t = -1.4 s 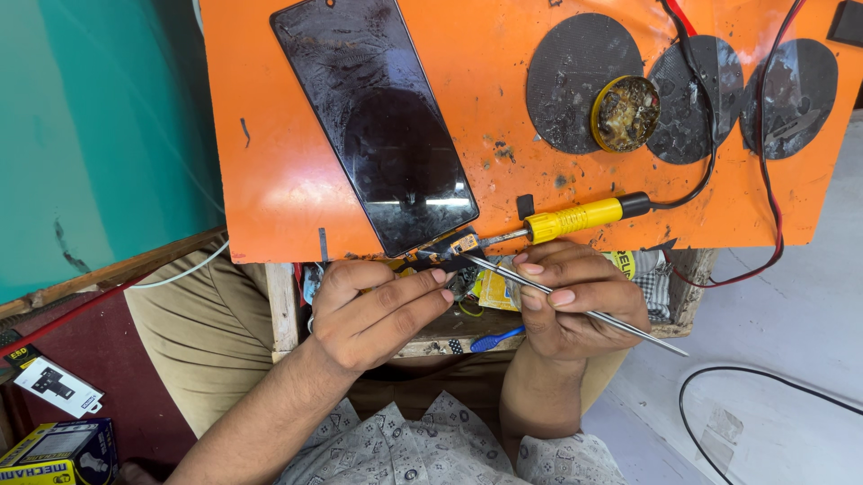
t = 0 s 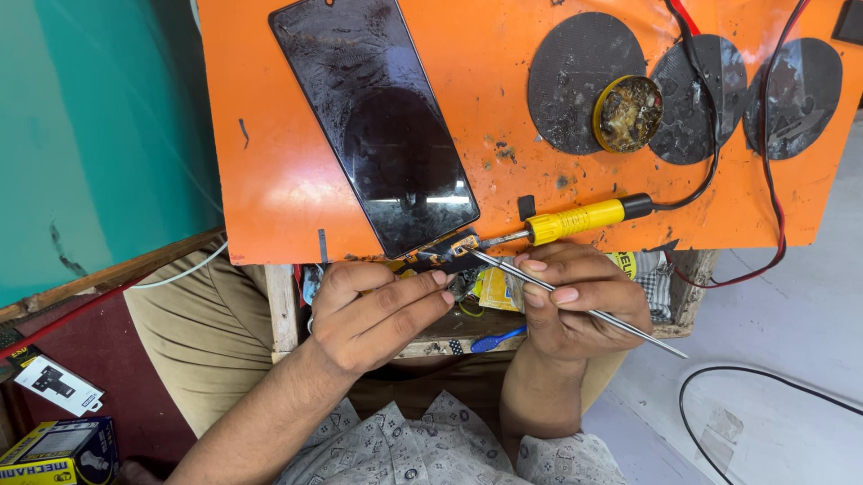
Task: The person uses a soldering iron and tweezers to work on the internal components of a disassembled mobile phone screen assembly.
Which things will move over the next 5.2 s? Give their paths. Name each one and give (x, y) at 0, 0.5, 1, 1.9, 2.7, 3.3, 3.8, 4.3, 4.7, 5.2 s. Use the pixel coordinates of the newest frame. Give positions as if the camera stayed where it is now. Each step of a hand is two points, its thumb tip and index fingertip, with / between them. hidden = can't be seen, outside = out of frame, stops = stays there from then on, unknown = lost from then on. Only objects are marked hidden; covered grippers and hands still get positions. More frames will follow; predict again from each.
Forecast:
curved metal tweezers: (578, 304) (578, 304) (587, 306) (583, 292) (575, 292) (571, 296) (570, 298) (570, 298) (561, 304) (563, 305)
left hand: (442, 288)/(447, 291) (440, 291)/(447, 292) (442, 289)/(449, 292) (445, 282)/(458, 270) stops
right hand: (535, 286)/(567, 288) (534, 285)/(565, 287) (543, 289)/(577, 291) (539, 275)/(594, 284) (545, 282)/(602, 287) (528, 285)/(583, 288) (524, 282)/(582, 286) (522, 284)/(581, 288) (510, 292)/(570, 293) (510, 293)/(570, 293)

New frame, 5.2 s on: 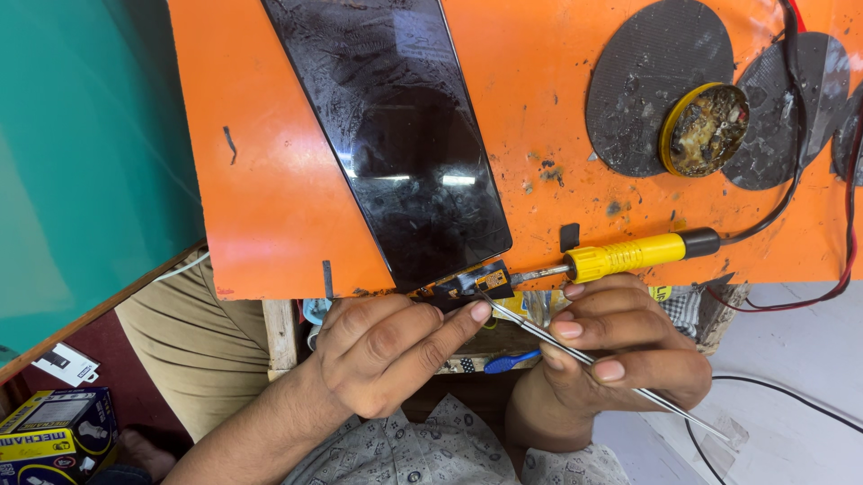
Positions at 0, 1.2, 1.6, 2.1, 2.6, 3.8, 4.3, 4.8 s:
right hand: (543, 346)/(615, 354) (547, 347)/(623, 355) (554, 347)/(627, 356) (556, 346)/(627, 354) (557, 346)/(629, 352) (562, 340)/(636, 348) (550, 338)/(623, 348) (547, 335)/(622, 347)

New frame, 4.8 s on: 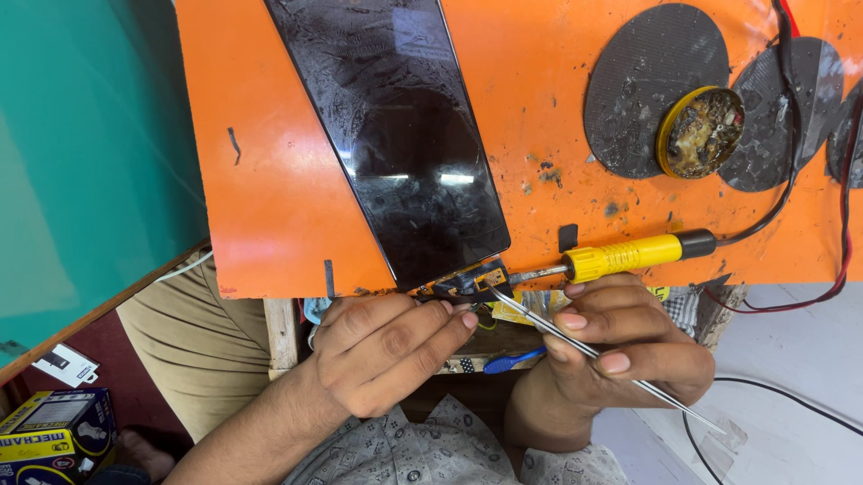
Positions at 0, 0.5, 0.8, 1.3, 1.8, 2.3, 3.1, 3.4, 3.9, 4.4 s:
curved metal tweezers: (610, 362) (605, 361) (605, 362) (630, 359) (674, 355) (749, 341) (705, 287) stops
right hand: (547, 333)/(621, 345) (541, 335)/(618, 344) (540, 336)/(617, 345) (580, 334)/(650, 346) (645, 326)/(690, 348) (736, 327)/(768, 339) (687, 257)/(725, 263) (685, 249)/(715, 257) (697, 252)/(720, 261) (697, 248)/(722, 261)

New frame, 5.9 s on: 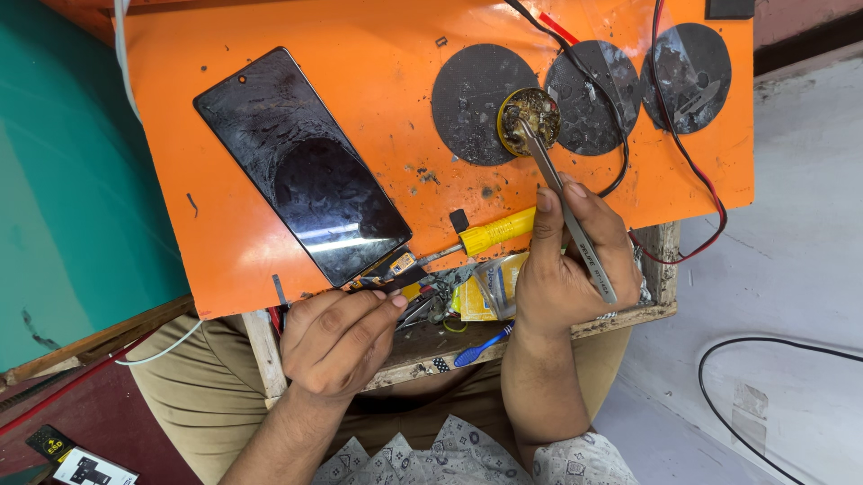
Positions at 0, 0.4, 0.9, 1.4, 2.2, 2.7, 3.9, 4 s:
curved metal tweezers: (568, 212) (566, 208) (586, 215) (595, 215) (671, 215) (653, 217) (611, 190) (620, 194)
right hand: (548, 189)/(571, 187) (547, 189)/(570, 185) (569, 195)/(588, 189) (578, 194)/(594, 192) (670, 192)/(671, 198) (612, 183)/(649, 197) (577, 166)/(601, 181) (581, 166)/(608, 180)

